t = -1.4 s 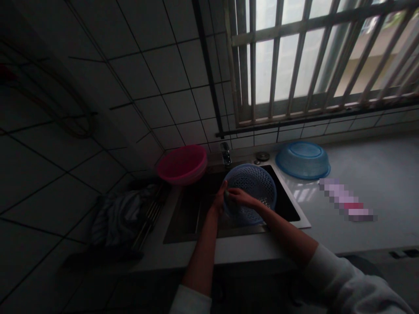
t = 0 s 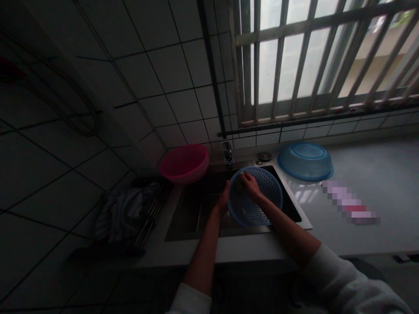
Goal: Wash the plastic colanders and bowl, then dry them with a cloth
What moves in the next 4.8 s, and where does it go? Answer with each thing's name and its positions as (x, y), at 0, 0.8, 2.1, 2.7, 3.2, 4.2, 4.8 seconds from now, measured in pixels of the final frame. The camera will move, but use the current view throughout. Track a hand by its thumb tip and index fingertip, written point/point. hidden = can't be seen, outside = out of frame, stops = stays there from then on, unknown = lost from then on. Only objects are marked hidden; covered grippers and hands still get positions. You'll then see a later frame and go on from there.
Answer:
green scouring sponge: (242, 180) (228, 195) (230, 191) hidden hidden hidden hidden
right hand: (239, 176)/(239, 179) (228, 198)/(228, 199) (231, 189)/(231, 190) (233, 188)/(233, 189) (229, 196)/(231, 198) (236, 181)/(234, 184) (239, 179)/(237, 183)

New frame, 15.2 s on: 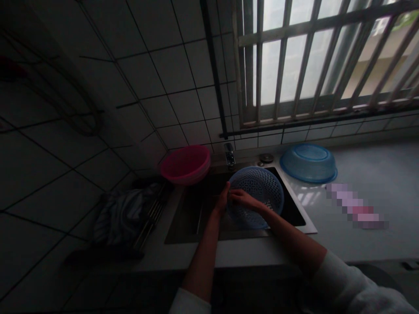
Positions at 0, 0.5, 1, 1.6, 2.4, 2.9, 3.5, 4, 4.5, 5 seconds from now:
blue plastic colander: (256, 198) (254, 198) (257, 198) (258, 198) (255, 199) (248, 189) (253, 197) stops
green scouring sponge: hidden hidden hidden hidden hidden hidden hidden (237, 185) (238, 183) (231, 196)
left hand: (230, 182)/(239, 184) (230, 182)/(235, 183) (232, 183)/(239, 183) (234, 184)/(237, 181) (232, 184)/(235, 182) (233, 185)/(230, 179) (232, 184)/(235, 182) (232, 183)/(238, 182) (233, 184)/(237, 183) (228, 182)/(236, 187)
right hand: (229, 196)/(230, 199) (229, 199)/(230, 201) (236, 187)/(236, 190) (239, 183)/(239, 185) (231, 195)/(232, 198) (230, 195)/(230, 198) (230, 200)/(232, 204) (236, 184)/(237, 183) (238, 186)/(237, 186) (232, 192)/(231, 193)

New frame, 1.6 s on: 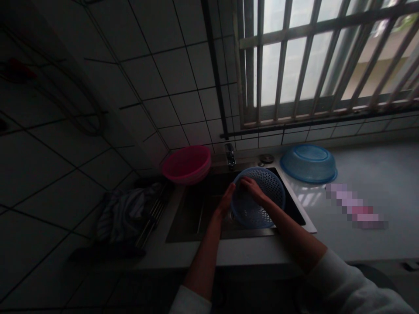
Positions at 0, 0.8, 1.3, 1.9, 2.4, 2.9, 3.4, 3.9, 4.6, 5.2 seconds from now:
blue plastic colander: (258, 198) (255, 199) (249, 189) (253, 197) (257, 197) (258, 198) (255, 199) stops
green scouring sponge: hidden hidden hidden hidden (237, 184) (239, 183) (231, 195) (230, 197) (234, 189) (233, 192)
right hand: (239, 182)/(239, 185) (231, 195)/(232, 197) (231, 194)/(231, 197) (230, 200)/(233, 203) (237, 184)/(238, 183) (238, 186)/(238, 186) (232, 192)/(232, 193) (230, 200)/(231, 203) (234, 191)/(232, 191) (233, 193)/(232, 193)

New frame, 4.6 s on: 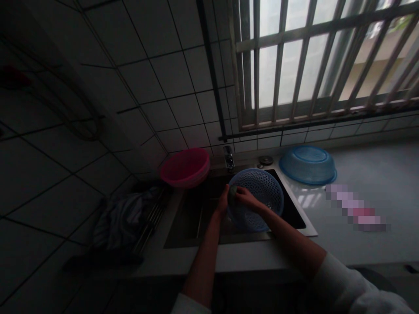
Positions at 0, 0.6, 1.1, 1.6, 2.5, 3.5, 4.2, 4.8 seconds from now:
green scouring sponge: (233, 192) (232, 195) (232, 198) (232, 197) (246, 181) (242, 184) (246, 182) (242, 183)
right hand: (233, 194)/(232, 194) (232, 196)/(231, 196) (230, 199)/(229, 199) (231, 199)/(230, 199) (242, 182)/(241, 183) stops

